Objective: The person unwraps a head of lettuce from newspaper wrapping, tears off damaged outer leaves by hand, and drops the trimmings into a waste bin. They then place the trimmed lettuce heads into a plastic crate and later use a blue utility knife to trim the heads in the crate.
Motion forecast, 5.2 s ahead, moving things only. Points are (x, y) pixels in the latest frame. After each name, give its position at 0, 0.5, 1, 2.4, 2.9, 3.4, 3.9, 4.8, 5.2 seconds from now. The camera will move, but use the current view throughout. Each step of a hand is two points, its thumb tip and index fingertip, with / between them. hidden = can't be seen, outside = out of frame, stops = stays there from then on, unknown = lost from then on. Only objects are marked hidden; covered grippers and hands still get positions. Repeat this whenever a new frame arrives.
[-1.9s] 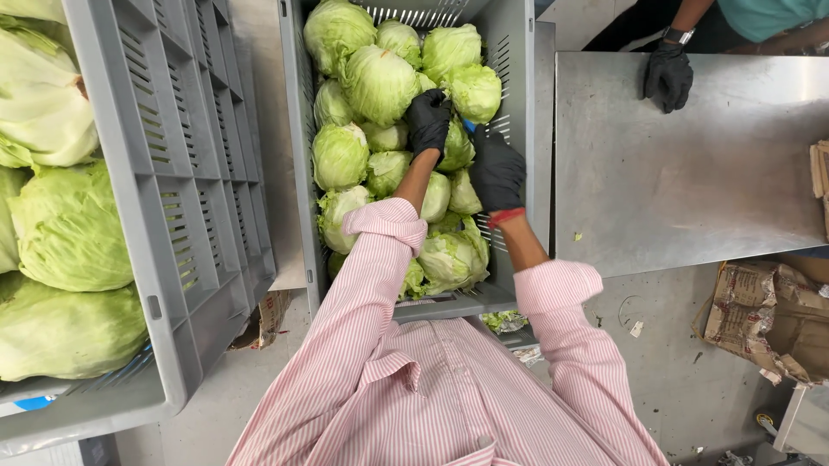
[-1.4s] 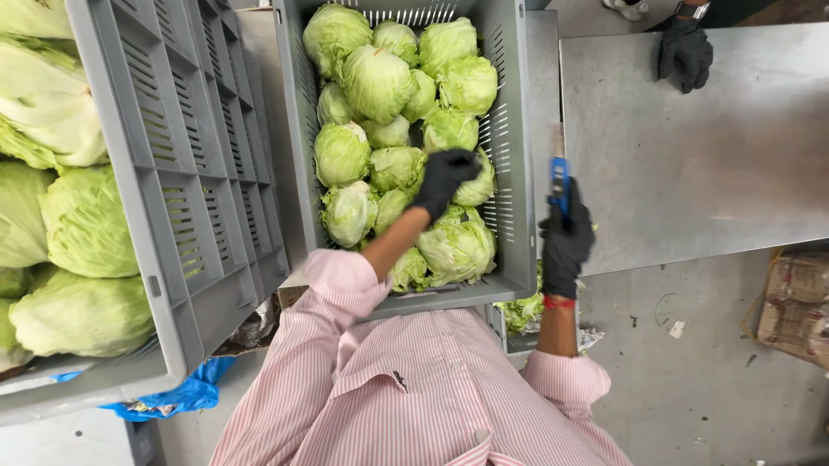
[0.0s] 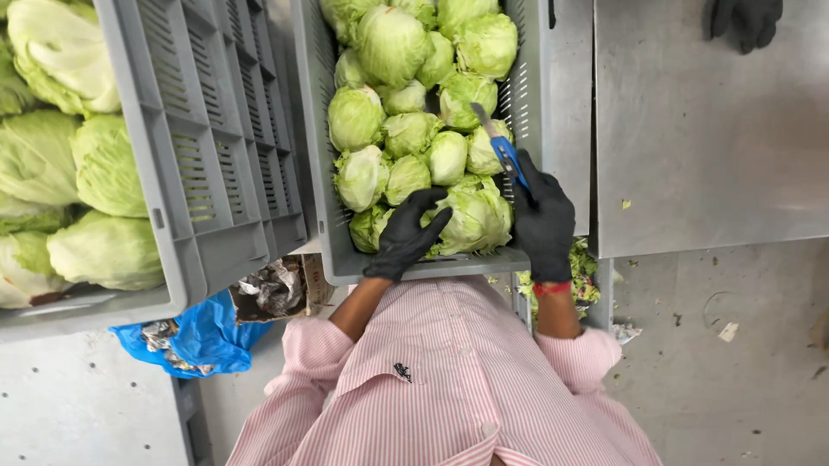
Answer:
blue utility knife: (504, 151) (464, 108) (469, 119) (452, 134) (451, 134) (463, 123) (438, 122) stops
left hand: (453, 214)/(446, 192) (431, 216)/(429, 201) (429, 212)/(430, 199) (437, 113)/(426, 88) (444, 123)/(427, 95) (429, 120)/(428, 98) (427, 119)/(422, 111) stops
right hand: (521, 183)/(532, 147) (480, 126)/(471, 105) (492, 136)/(493, 134) (475, 158)/(463, 129) (470, 146)/(469, 143) (485, 153)/(474, 127) (460, 144)/(450, 119) (446, 132)/(447, 131) (449, 134)/(455, 134)

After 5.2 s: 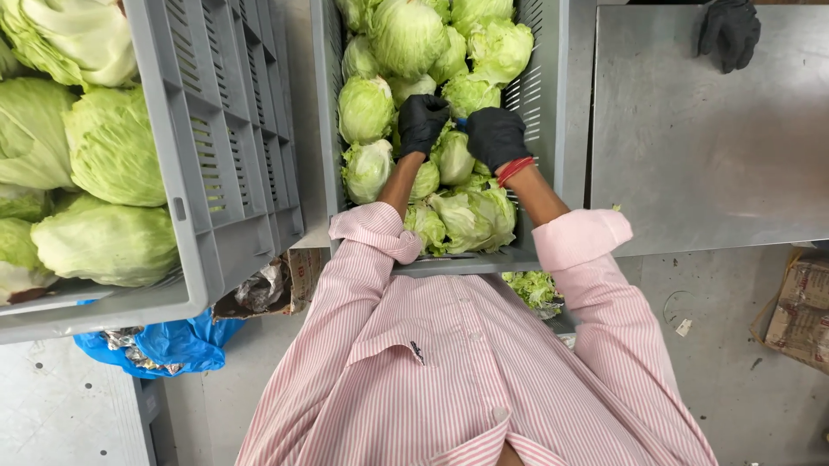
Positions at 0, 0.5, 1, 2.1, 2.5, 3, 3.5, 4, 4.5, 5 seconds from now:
blue utility knife: (461, 123) (492, 119) (469, 106) (462, 117) (467, 97) (461, 115) (505, 110) (648, 230) (716, 400) (726, 349)
pale lettuce stem piece: hidden hidden hidden hidden hidden hidden (429, 114) (485, 186) (632, 289) hidden
left hand: (447, 110)/(443, 106) (445, 112)/(441, 108) (441, 111)/(437, 105) (441, 110)/(437, 104) (440, 111)/(436, 106) (432, 110)/(426, 105) (411, 119)/(409, 108) (496, 165)/(513, 158) (629, 269)/(629, 269) (588, 318)/(607, 311)
right hand: (472, 130)/(477, 130) (505, 138)/(493, 121) (491, 117)/(485, 107) (489, 130)/(483, 122) (490, 120)/(484, 113) (490, 121)/(487, 119) (524, 141)/(519, 111) (632, 263)/(665, 234) (686, 411)/(725, 409) (699, 368)/(735, 366)

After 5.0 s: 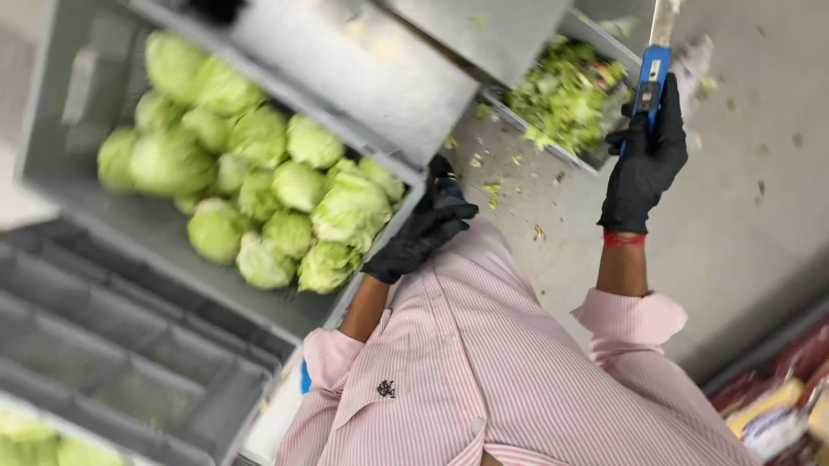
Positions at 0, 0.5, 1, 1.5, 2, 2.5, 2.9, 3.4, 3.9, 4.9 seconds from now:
blue utility knife: (652, 78) (360, 166) (410, 183) (429, 168) (286, 190) (182, 240) (157, 244) (232, 173) (245, 178) (239, 155)
left hand: (460, 199)/(478, 172) (348, 257)/(359, 233) (219, 316)/(220, 298) (206, 335)/(215, 318) (209, 347)/(211, 331) (254, 363)/(252, 363) (266, 359)/(263, 359) (242, 349)/(238, 350) (262, 290)/(261, 288) (261, 287)/(257, 285)
right hand: (642, 126)/(676, 87) (380, 187)/(368, 158) (397, 204)/(419, 174) (410, 183)/(431, 150) (315, 223)/(302, 192) (218, 263)/(186, 229) (196, 258)/(158, 230) (262, 192)/(233, 169) (273, 194)/(251, 172) (265, 171)/(247, 146)

